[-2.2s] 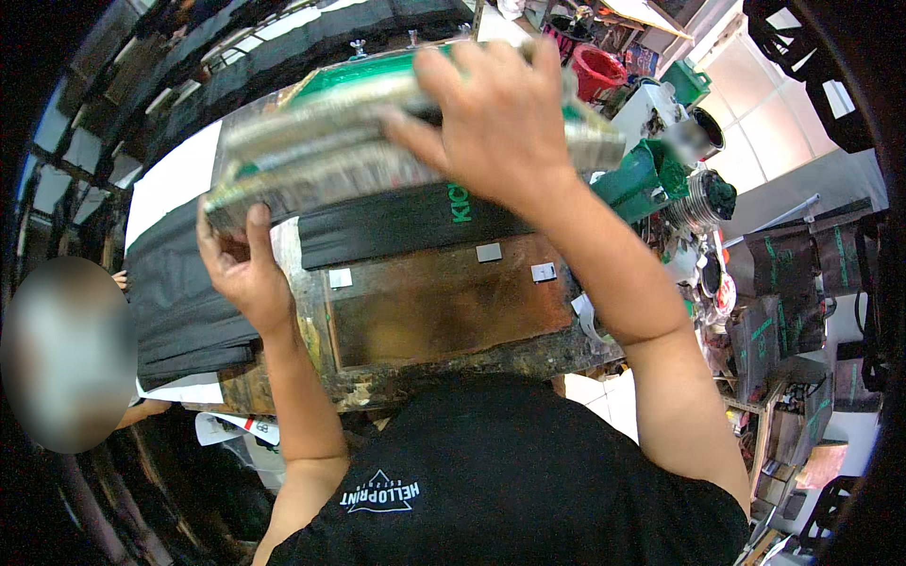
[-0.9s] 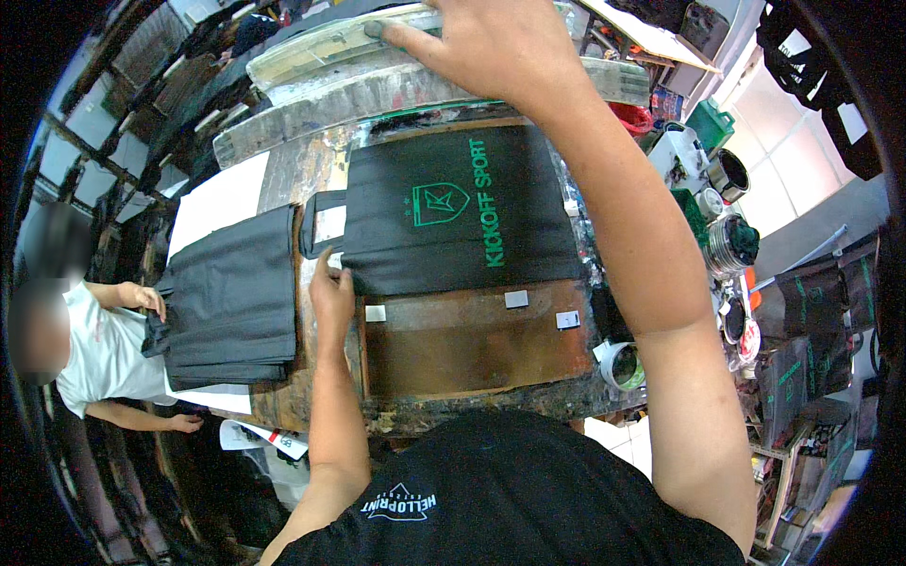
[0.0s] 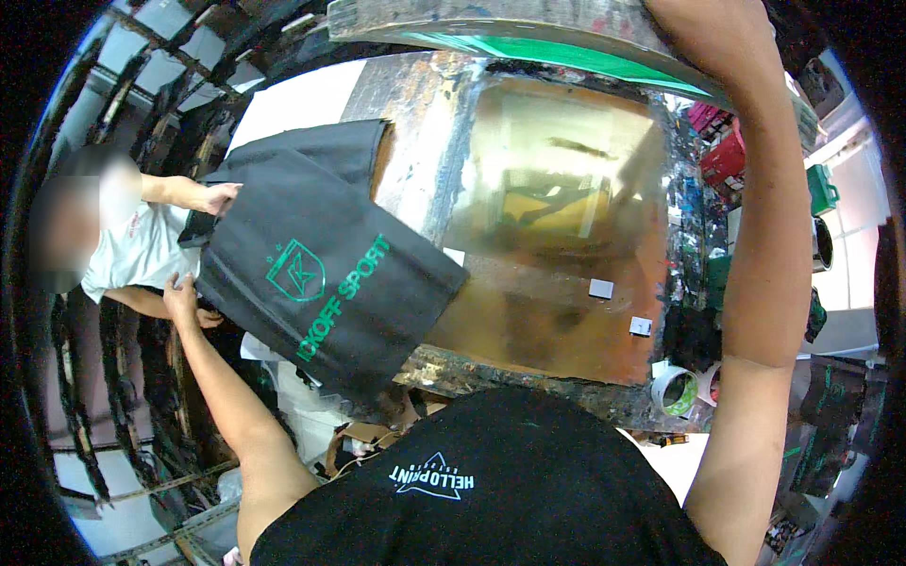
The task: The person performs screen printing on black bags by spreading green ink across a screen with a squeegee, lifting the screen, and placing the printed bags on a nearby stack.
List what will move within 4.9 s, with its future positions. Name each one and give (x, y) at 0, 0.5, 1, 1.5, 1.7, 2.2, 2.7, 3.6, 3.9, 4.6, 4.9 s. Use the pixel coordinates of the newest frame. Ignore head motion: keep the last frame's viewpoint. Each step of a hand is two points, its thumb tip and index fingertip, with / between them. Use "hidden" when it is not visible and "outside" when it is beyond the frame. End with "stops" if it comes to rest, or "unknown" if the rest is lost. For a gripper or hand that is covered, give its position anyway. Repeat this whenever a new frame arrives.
wooden printing screen with green ink: (566, 38) (569, 38) (570, 39) (593, 44) (595, 44) (593, 44) (605, 46) (639, 55) (600, 59) (573, 65) (598, 59)
wooden-handled squeegee: outside outside outside outside outside outside outside outside outside (567, 1) (587, 5)
black tote bag with green logo: (323, 272) (140, 398) (140, 398) (140, 398) (140, 398) (140, 398) hidden hidden hidden hidden hidden
plain black tote bag: (333, 153) (333, 153) (317, 195) (302, 190) (307, 188) (319, 154) (533, 206) (571, 186) (565, 184) (566, 184) (573, 182)
left hand: (187, 273)/(177, 270) (394, 187)/(369, 173) (390, 196)/(375, 194) (354, 167)/(345, 174) (356, 177)/(343, 182) (381, 137)/(371, 138) (643, 223)/(628, 199) (636, 180)/(613, 119) (623, 202)/(603, 153) (601, 310)/(602, 243) (595, 309)/(603, 246)
right hand: outside outside outside outside/(666, 1) outside/(665, 3) outside/(664, 3) outside outside/(675, 8) outside outside outside

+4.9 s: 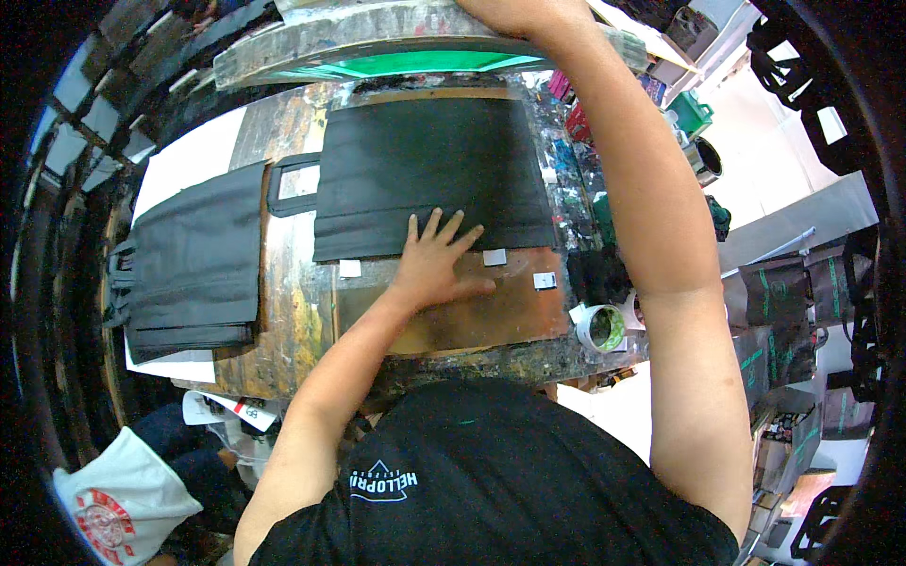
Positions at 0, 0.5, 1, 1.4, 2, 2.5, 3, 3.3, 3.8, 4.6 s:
wooden printing screen with green ink: (425, 48) (421, 143) (420, 167) (426, 169) (432, 176) (430, 172) (430, 176) (430, 175) (424, 174) (415, 171)
wooden-handled squeegee: (411, 4) (422, 165) (427, 214) (421, 176) (413, 82) (413, 66) (415, 66) (416, 81) (465, 89) (536, 166)
plain black tote bag: (432, 177) (300, 183) stops
left hand: (487, 282)/(475, 223) (347, 245)/(312, 214) (367, 294)/(311, 257) (358, 308)/(311, 267) (370, 311)/(312, 273) (369, 303)/(316, 264) (371, 306)/(317, 260) (368, 305)/(318, 257) (370, 301)/(321, 255) (375, 299)/(326, 254)
right hand: outside (480, 184)/(470, 137) (473, 236)/(464, 190) (458, 192)/(448, 152) (439, 90)/(430, 61) (447, 74)/(436, 47) (451, 75)/(440, 49) (450, 86)/(436, 59) (480, 94)/(485, 76) (543, 189)/(557, 164)

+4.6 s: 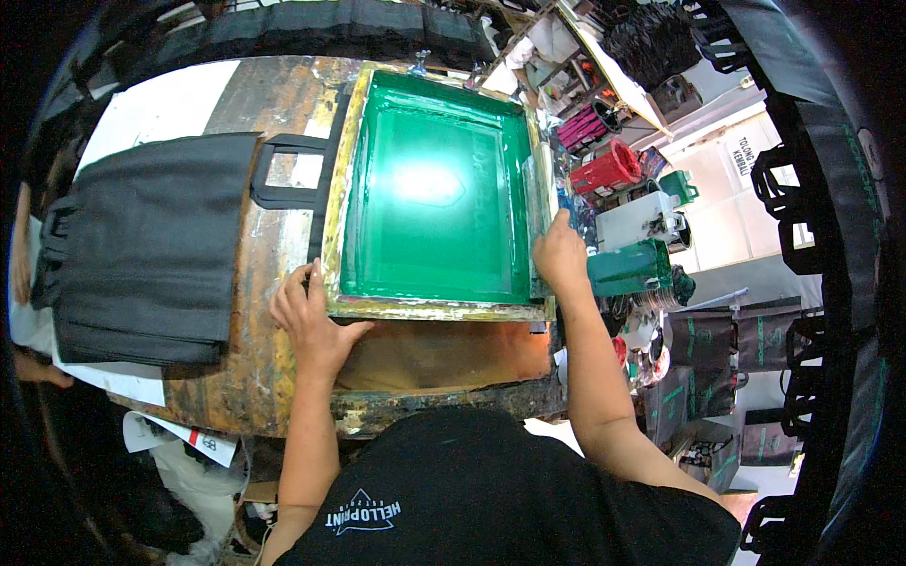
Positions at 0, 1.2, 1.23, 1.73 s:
wooden-handled squeegee: (544, 212) (536, 171) (534, 172) (500, 146)
right hand: (547, 236)/(562, 215) (538, 179)/(552, 164) (536, 181)/(550, 165) (513, 158)/(520, 137)

